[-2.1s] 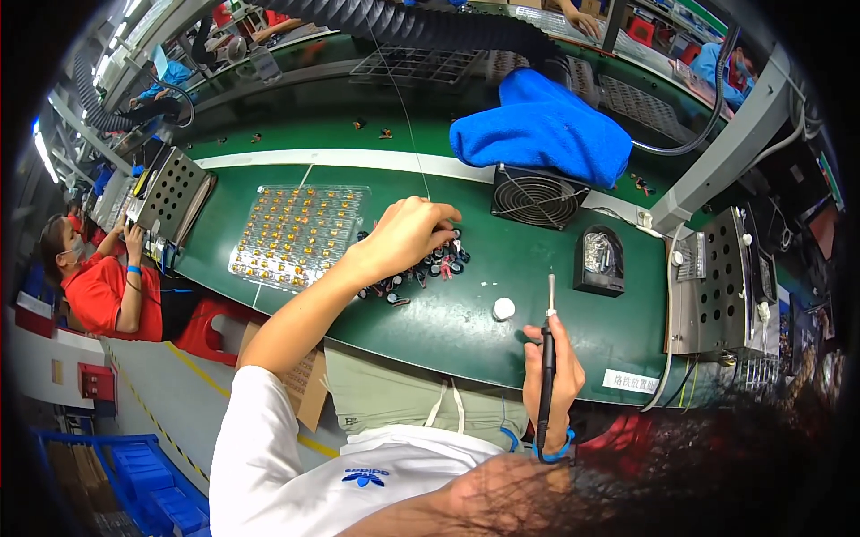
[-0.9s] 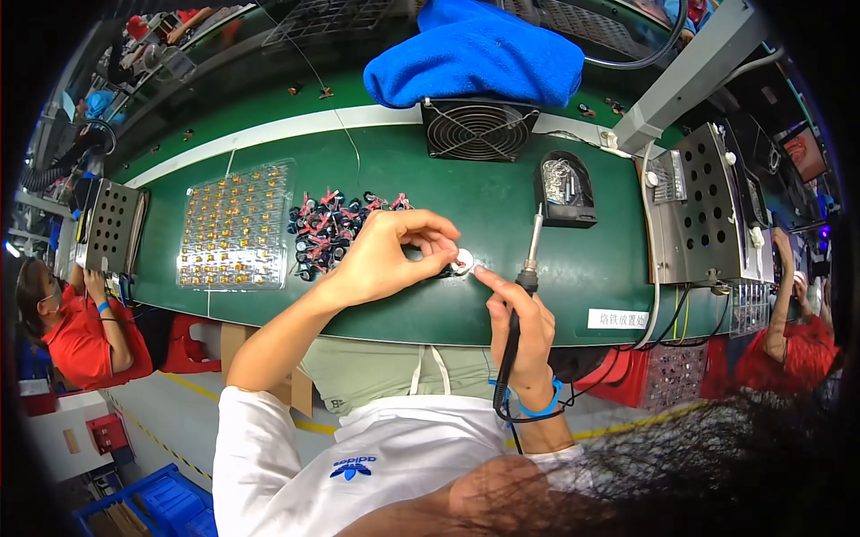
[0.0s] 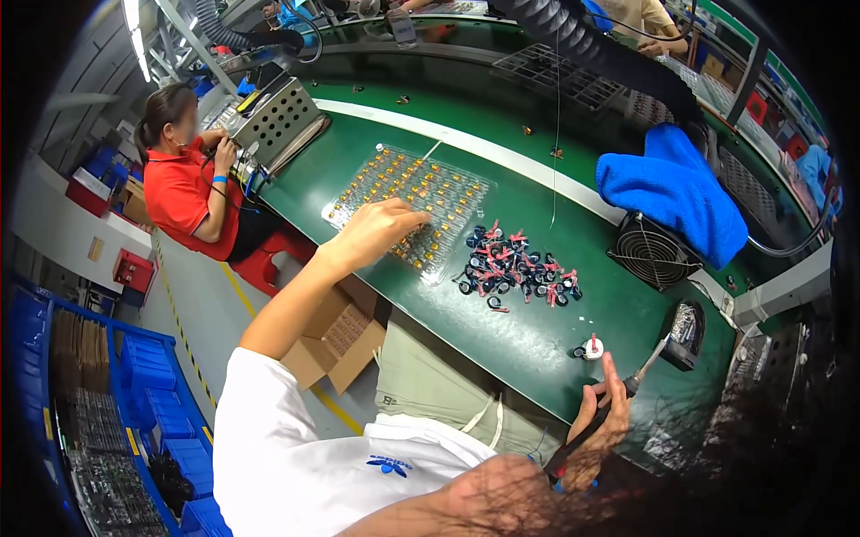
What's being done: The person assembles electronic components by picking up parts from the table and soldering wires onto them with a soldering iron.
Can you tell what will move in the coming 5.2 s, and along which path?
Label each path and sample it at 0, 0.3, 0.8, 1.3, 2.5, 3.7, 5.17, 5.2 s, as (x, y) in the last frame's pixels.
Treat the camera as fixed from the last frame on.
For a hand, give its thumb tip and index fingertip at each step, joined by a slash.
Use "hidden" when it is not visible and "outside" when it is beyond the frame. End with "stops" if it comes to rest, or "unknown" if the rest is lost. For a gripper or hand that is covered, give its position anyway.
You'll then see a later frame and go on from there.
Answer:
black-handled soldering iron: (618, 396) (618, 399) (619, 428) (597, 425) (595, 427) (593, 426) (635, 399) (635, 398)
round black component with red wires: (579, 352) (579, 352) (579, 352) hidden hidden hidden (530, 169) (535, 163)
small yellow battery: hidden (422, 215) (516, 274) (607, 340) (606, 337) (608, 338) (524, 156) (530, 153)
left hand: (413, 230)/(425, 218) (416, 222)/(430, 206) (569, 305)/(582, 298) (583, 348)/(598, 333) (585, 348)/(600, 333) (585, 348)/(601, 337) (513, 172)/(519, 155) (511, 158)/(515, 140)
right hand: (585, 387)/(610, 366) (584, 388)/(613, 367) (596, 437)/(634, 402) (588, 415)/(610, 402) (587, 418)/(610, 403) (586, 418)/(607, 402) (622, 384)/(653, 364) (618, 383)/(648, 363)

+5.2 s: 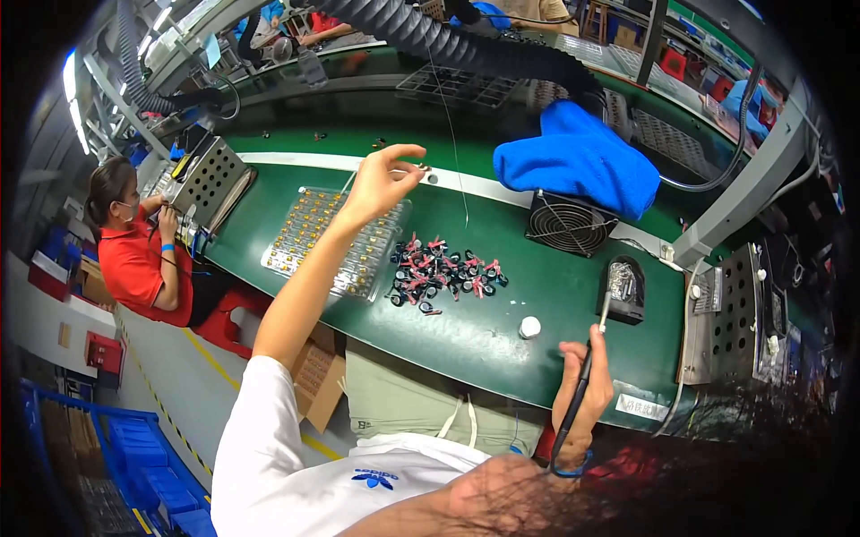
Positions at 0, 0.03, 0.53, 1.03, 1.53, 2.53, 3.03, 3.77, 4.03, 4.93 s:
black-handled soldering iron: (589, 362) (588, 362) (573, 376) (569, 376) (571, 377) (565, 366) (570, 369) (563, 378) (564, 352) (593, 391)
round black component with red wires: (431, 177) (436, 171) (460, 155) (460, 155) (460, 155) (460, 155) (460, 155) (460, 155) hidden hidden
small yellow battery: (423, 166) (430, 163) (464, 148) (464, 148) (464, 148) (464, 148) (464, 148) (464, 148) hidden hidden
left hand: (425, 184)/(428, 167) (421, 172)/(423, 154) (433, 236)/(440, 221) (500, 334)/(515, 321) (517, 327)/(526, 319) (358, 262)/(366, 250) (336, 277)/(345, 261) (436, 278)/(447, 263) (502, 321)/(514, 308) (520, 315)/(527, 310)
right hand: (572, 352)/(597, 326) (567, 352)/(591, 326) (554, 365)/(577, 340) (553, 362)/(576, 339) (555, 366)/(579, 341) (541, 363)/(563, 337) (544, 362)/(566, 340) (537, 360)/(564, 338) (513, 348)/(562, 313) (568, 380)/(596, 358)

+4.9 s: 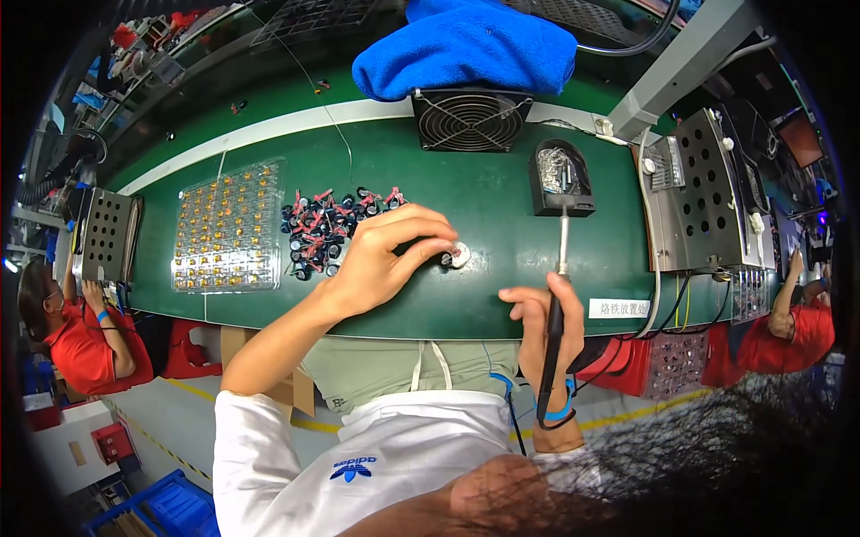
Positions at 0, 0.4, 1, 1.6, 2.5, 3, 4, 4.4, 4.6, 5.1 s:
black-handled soldering iron: (556, 309) (516, 327) (534, 318) (514, 272) (514, 322) (510, 323) (511, 322) (511, 323) (524, 322) (533, 303)
round black component with red wires: (446, 259) (447, 260) (446, 260) hidden hidden hidden (460, 244) (463, 242) (464, 234) (288, 81)
small yellow battery: hidden hidden hidden hidden hidden hidden (465, 219) (467, 222) (466, 217) (295, 76)
left hand: (441, 245)/(448, 236) (447, 245)/(453, 236) (442, 238)/(445, 226) (443, 266)/(452, 253) (448, 253)/(456, 241) unknown
right hand: (523, 302)/(548, 270) (501, 320)/(517, 292) (514, 318)/(530, 280) (465, 267)/(494, 224) (498, 316)/(512, 289) (495, 319)/(508, 291) (499, 320)/(508, 292) (498, 320)/(508, 293) (508, 319)/(519, 289) (516, 305)/(531, 261)

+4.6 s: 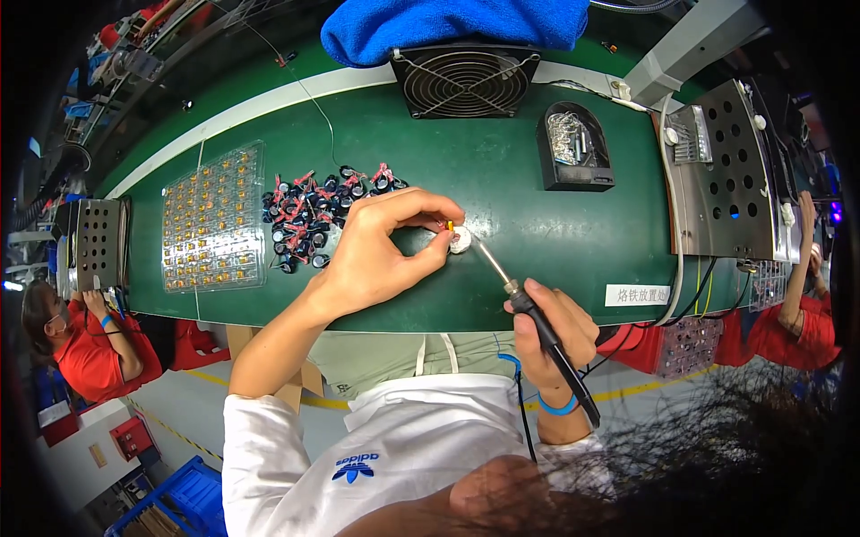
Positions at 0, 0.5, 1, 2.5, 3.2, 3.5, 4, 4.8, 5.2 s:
black-handled soldering iron: (532, 315) (543, 294) (539, 292) (501, 282) (521, 277) (523, 277) (542, 312) (518, 317) (516, 316)
round black component with red wires: (453, 240) (211, 69) (211, 69) (211, 69) (211, 69) hidden hidden hidden hidden
small yellow battery: (450, 226) (213, 62) (213, 62) (213, 62) hidden hidden hidden hidden hidden
small yellow battery: hidden hidden hidden hidden hidden (209, 208) (274, 209) (444, 225) (445, 227)
left hand: (442, 237)/(457, 213) (322, 177)/(324, 160) (306, 176)/(310, 155) (405, 231)/(412, 204) (207, 221)/(206, 205) (213, 215)/(210, 200) (413, 225)/(430, 214) (442, 238)/(452, 215) (442, 239)/(453, 216)
right hand: (515, 312)/(527, 278) (524, 296)/(540, 245) (519, 291)/(535, 242) (473, 281)/(469, 261) (473, 284)/(490, 248) (482, 281)/(493, 248) (504, 326)/(531, 275) (498, 313)/(518, 283) (495, 315)/(516, 284)

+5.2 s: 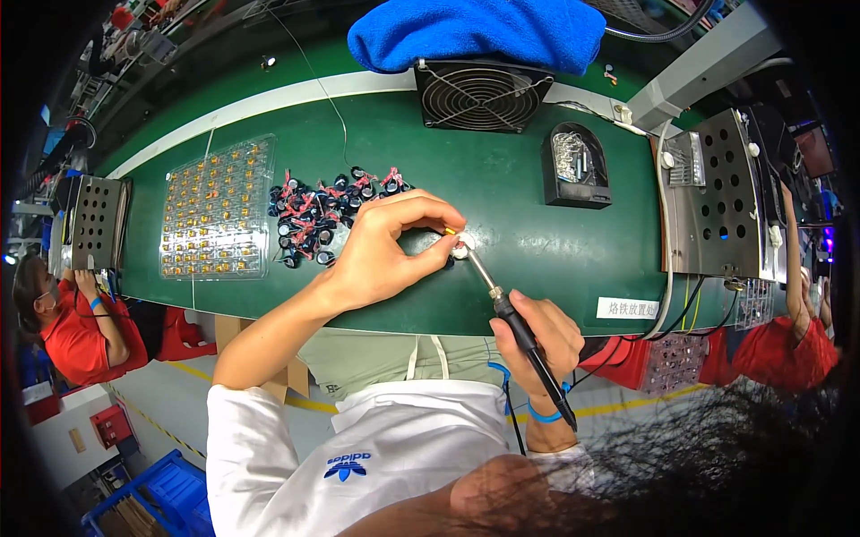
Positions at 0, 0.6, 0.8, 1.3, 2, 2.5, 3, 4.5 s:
black-handled soldering iron: (513, 321) (516, 323) (514, 323) (518, 324) (524, 321) (516, 321) (513, 322) (529, 292)
round black component with red wires: (450, 262) (450, 262) (450, 262) (450, 262) (448, 263) (447, 265) (448, 268) (210, 65)
left hand: (447, 242)/(459, 221) (445, 243)/(463, 205) (445, 245)/(464, 206) (446, 244)/(465, 208) (444, 245)/(464, 210) (444, 242)/(465, 209) (446, 245)/(468, 211) (365, 179)/(382, 158)
right hand: (493, 319)/(515, 289) (494, 322)/(518, 295) (493, 321)/(517, 294) (494, 321)/(519, 294) (504, 319)/(526, 294) (503, 316)/(516, 293) (500, 318)/(514, 292) (504, 278)/(528, 240)

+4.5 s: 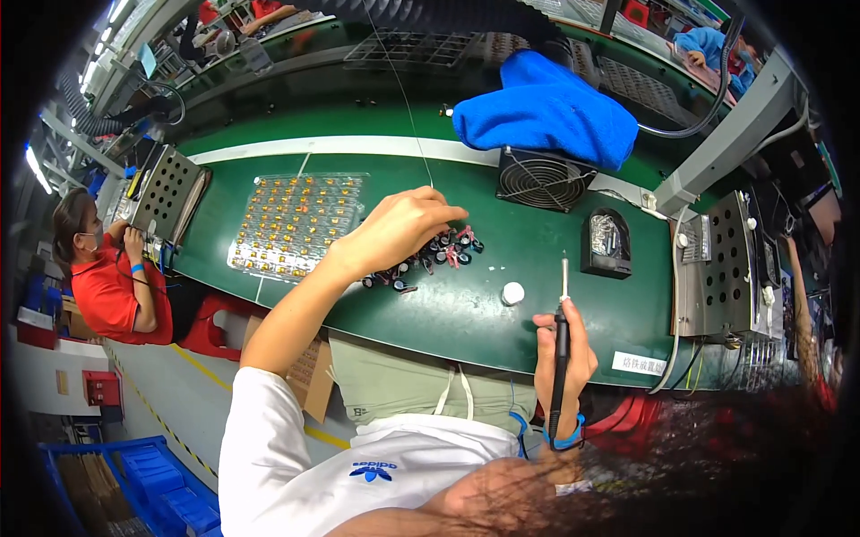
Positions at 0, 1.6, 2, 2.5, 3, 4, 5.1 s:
black-handled soldering iron: (562, 338) (560, 334) (559, 333) (557, 342) (565, 369) (547, 362) (551, 364)
left hand: (445, 230)/(461, 215) (313, 203)/(317, 190) (299, 212)/(304, 200) (460, 255)/(476, 248) (510, 278)/(519, 267) (502, 291)/(509, 280) (501, 294)/(511, 281)
right hand: (543, 326)/(565, 297) (536, 327)/(545, 303) (533, 329)/(548, 305) (536, 330)/(548, 309) (548, 376)/(570, 335) (531, 359)/(553, 337) (537, 362)/(557, 340)

